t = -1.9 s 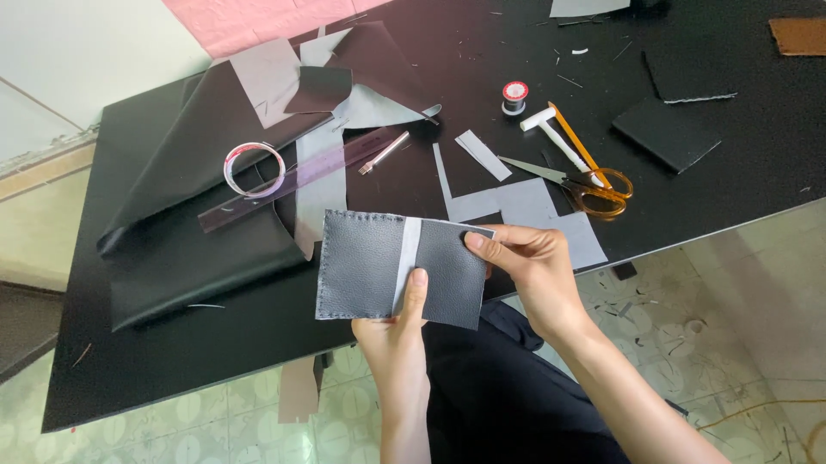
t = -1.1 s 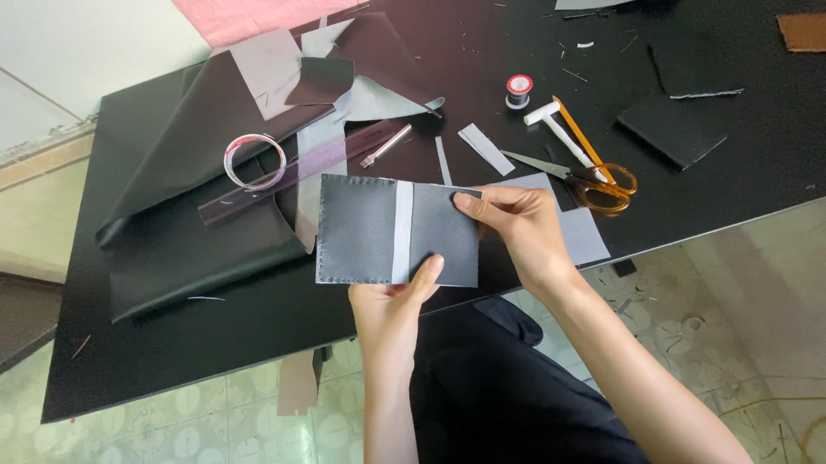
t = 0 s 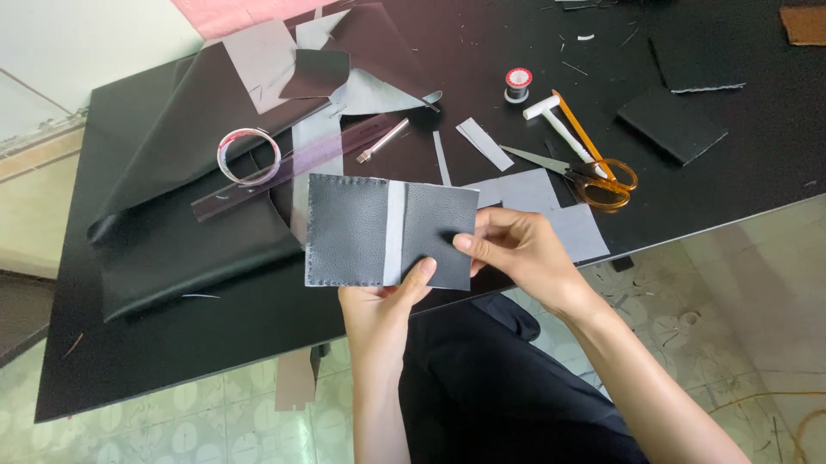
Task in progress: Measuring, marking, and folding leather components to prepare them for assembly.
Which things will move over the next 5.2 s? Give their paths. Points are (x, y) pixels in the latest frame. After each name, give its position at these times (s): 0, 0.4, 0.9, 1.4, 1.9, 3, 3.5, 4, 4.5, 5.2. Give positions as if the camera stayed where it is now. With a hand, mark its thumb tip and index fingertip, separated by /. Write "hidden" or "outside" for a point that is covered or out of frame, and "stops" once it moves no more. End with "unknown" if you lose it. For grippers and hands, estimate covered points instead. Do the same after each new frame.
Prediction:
black leather wallet piece with grey centre strip: (391, 233) (397, 235) (396, 241) (399, 247) (396, 251) (380, 247) (383, 247) (396, 240) stops
left hand: (443, 263)/(410, 233) (391, 252)/(413, 245) (428, 268)/(411, 243) (425, 273)/(396, 327) (420, 275)/(389, 328) (411, 268)/(380, 328) (418, 269)/(425, 285) (449, 275)/(448, 299) (445, 271)/(443, 295) (447, 271)/(438, 290)
right hand: (449, 242)/(448, 240) (458, 238)/(464, 251) (455, 245)/(474, 262) (470, 211)/(460, 217) (467, 213)/(455, 219) (450, 238)/(443, 242) (450, 235)/(457, 257) (452, 231)/(465, 255) (451, 229)/(470, 257) (448, 230)/(462, 258)

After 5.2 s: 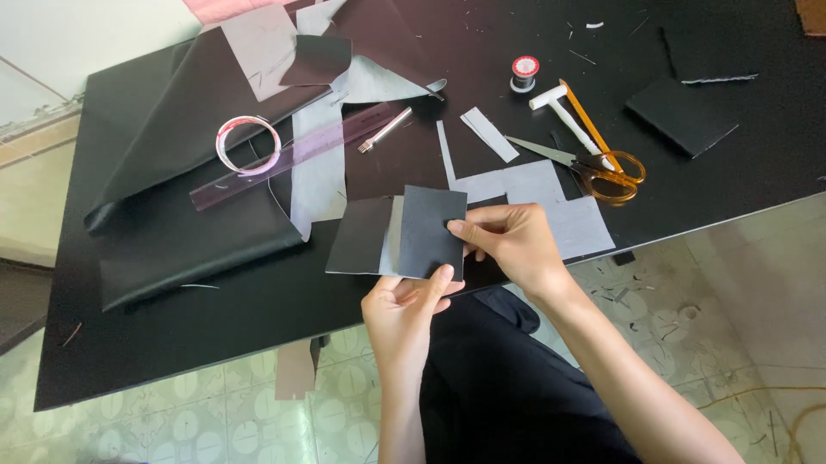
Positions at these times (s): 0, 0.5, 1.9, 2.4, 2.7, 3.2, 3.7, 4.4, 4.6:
left hand: (448, 266)/(438, 285) (448, 292)/(449, 282) (456, 272)/(456, 275) (458, 262)/(450, 239) (459, 263)/(452, 245) (456, 258)/(451, 239) (450, 273)/(445, 238) (454, 282)/(450, 234) (455, 278)/(452, 232)
right hand: (449, 224)/(463, 253) (446, 233)/(486, 255) (454, 220)/(457, 208) (458, 214)/(453, 212) (451, 217)/(451, 209) (460, 215)/(456, 204) (459, 218)/(460, 215) (465, 214)/(465, 211) (467, 250)/(461, 239)

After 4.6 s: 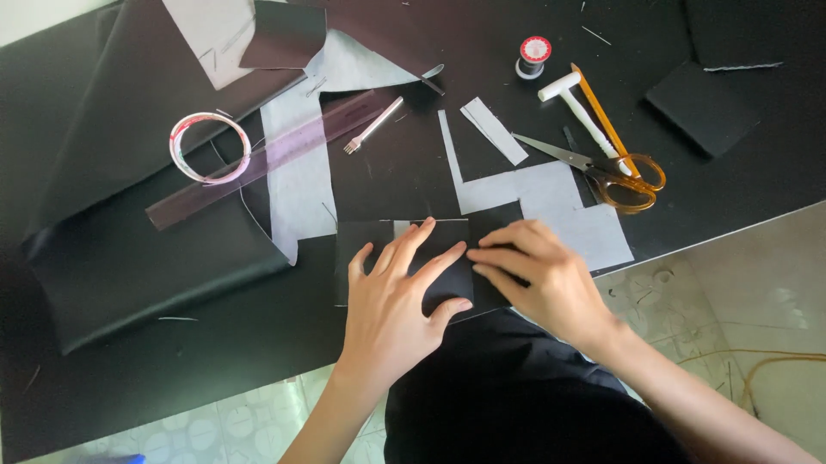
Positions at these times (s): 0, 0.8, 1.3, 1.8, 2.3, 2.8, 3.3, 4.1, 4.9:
left hand: (467, 297)/(462, 247) (467, 296)/(461, 242) (455, 291)/(459, 241) (452, 295)/(461, 238) (447, 302)/(461, 239) (450, 297)/(459, 263) (445, 288)/(454, 265) (450, 285)/(445, 267) (452, 288)/(459, 239)
right hand: (480, 268)/(473, 256) (481, 272)/(471, 260) (467, 285)/(471, 262) (469, 300)/(472, 264) (468, 299)/(473, 265) (467, 294)/(472, 264) (466, 288)/(469, 251) (472, 302)/(464, 223) (549, 210)/(543, 180)

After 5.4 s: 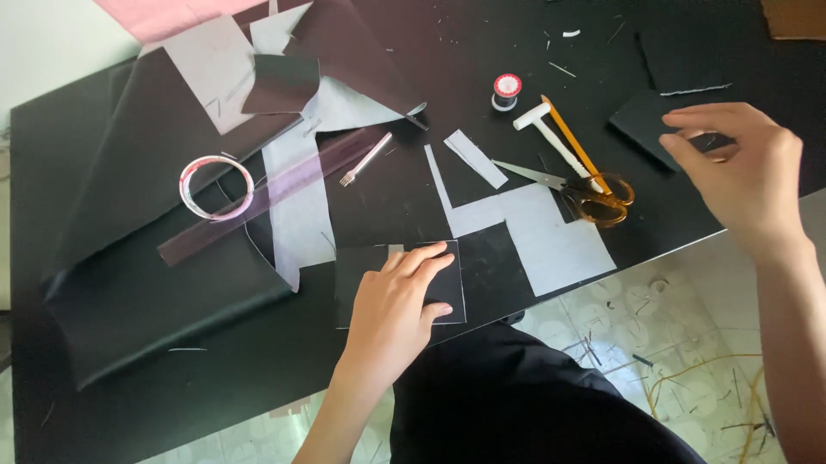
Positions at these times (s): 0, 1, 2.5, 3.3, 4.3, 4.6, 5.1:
orange pencil: (573, 142) (573, 142) (631, 98) (494, 255) (531, 264) (539, 240) (538, 236)
right hand: (669, 139)/(670, 119) (613, 151)/(607, 135) (648, 101)/(618, 75) (455, 282)/(454, 259) (522, 255)/(475, 249) (501, 225)/(488, 234) (497, 208)/(486, 241)

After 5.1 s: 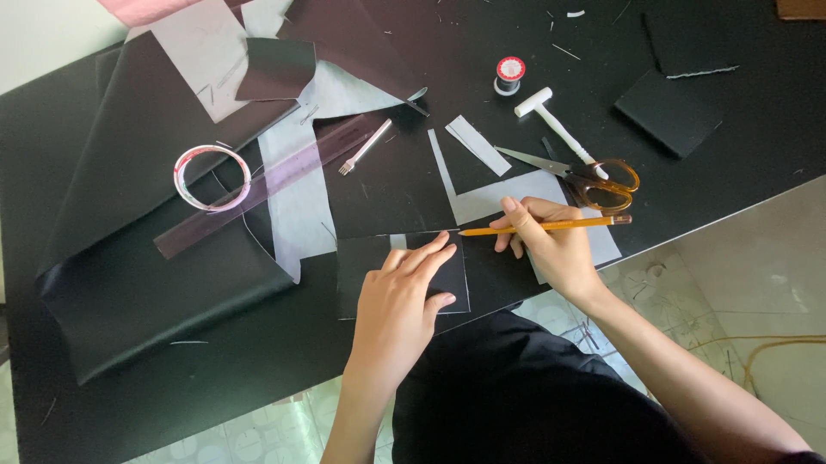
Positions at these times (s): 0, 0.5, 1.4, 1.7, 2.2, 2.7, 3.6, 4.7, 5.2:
orange pencil: (545, 226) (499, 256) (488, 254) (489, 253) (491, 256) (490, 259) (497, 265) (503, 265) (506, 268)
transparent purple ruler: (265, 187) (265, 187) (266, 183) (272, 158) (411, 294) (436, 303) (435, 305) (447, 306) (447, 306)
left hand: (449, 297)/(454, 251) (448, 296)/(454, 252) (298, 180)/(278, 154) (293, 158)/(280, 151) (417, 252)/(411, 217) (445, 284)/(435, 247) (438, 294)/(436, 255) (450, 296)/(445, 255) (451, 295)/(445, 255)
right hand: (503, 197)/(492, 231) (462, 249)/(456, 244) (457, 283)/(464, 257) (457, 281)/(462, 256) (457, 283)/(463, 258) (458, 283)/(463, 262) (461, 301)/(475, 272) (461, 304)/(481, 270) (466, 302)/(485, 272)

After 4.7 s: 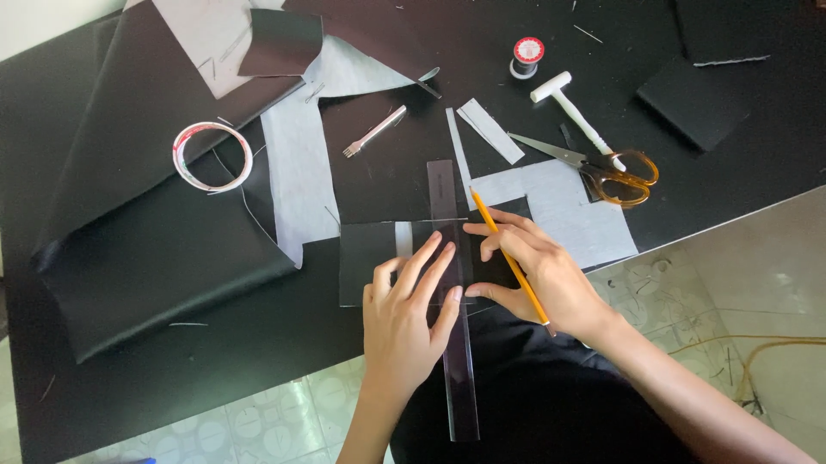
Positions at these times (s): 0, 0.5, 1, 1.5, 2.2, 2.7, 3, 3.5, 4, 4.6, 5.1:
orange pencil: (512, 260) (515, 263) (516, 262) (517, 261) (515, 258) (517, 261) (515, 261) (554, 229) (530, 237) (518, 240) (545, 226)
right hand: (467, 299)/(490, 265) (472, 296)/(494, 267) (473, 295)/(493, 266) (471, 297)/(492, 264) (480, 293)/(482, 259) (475, 290)/(490, 265) (475, 291)/(488, 267) (514, 210)/(507, 231) (505, 208)/(490, 240) (489, 215)/(484, 238) (547, 193)/(496, 177)

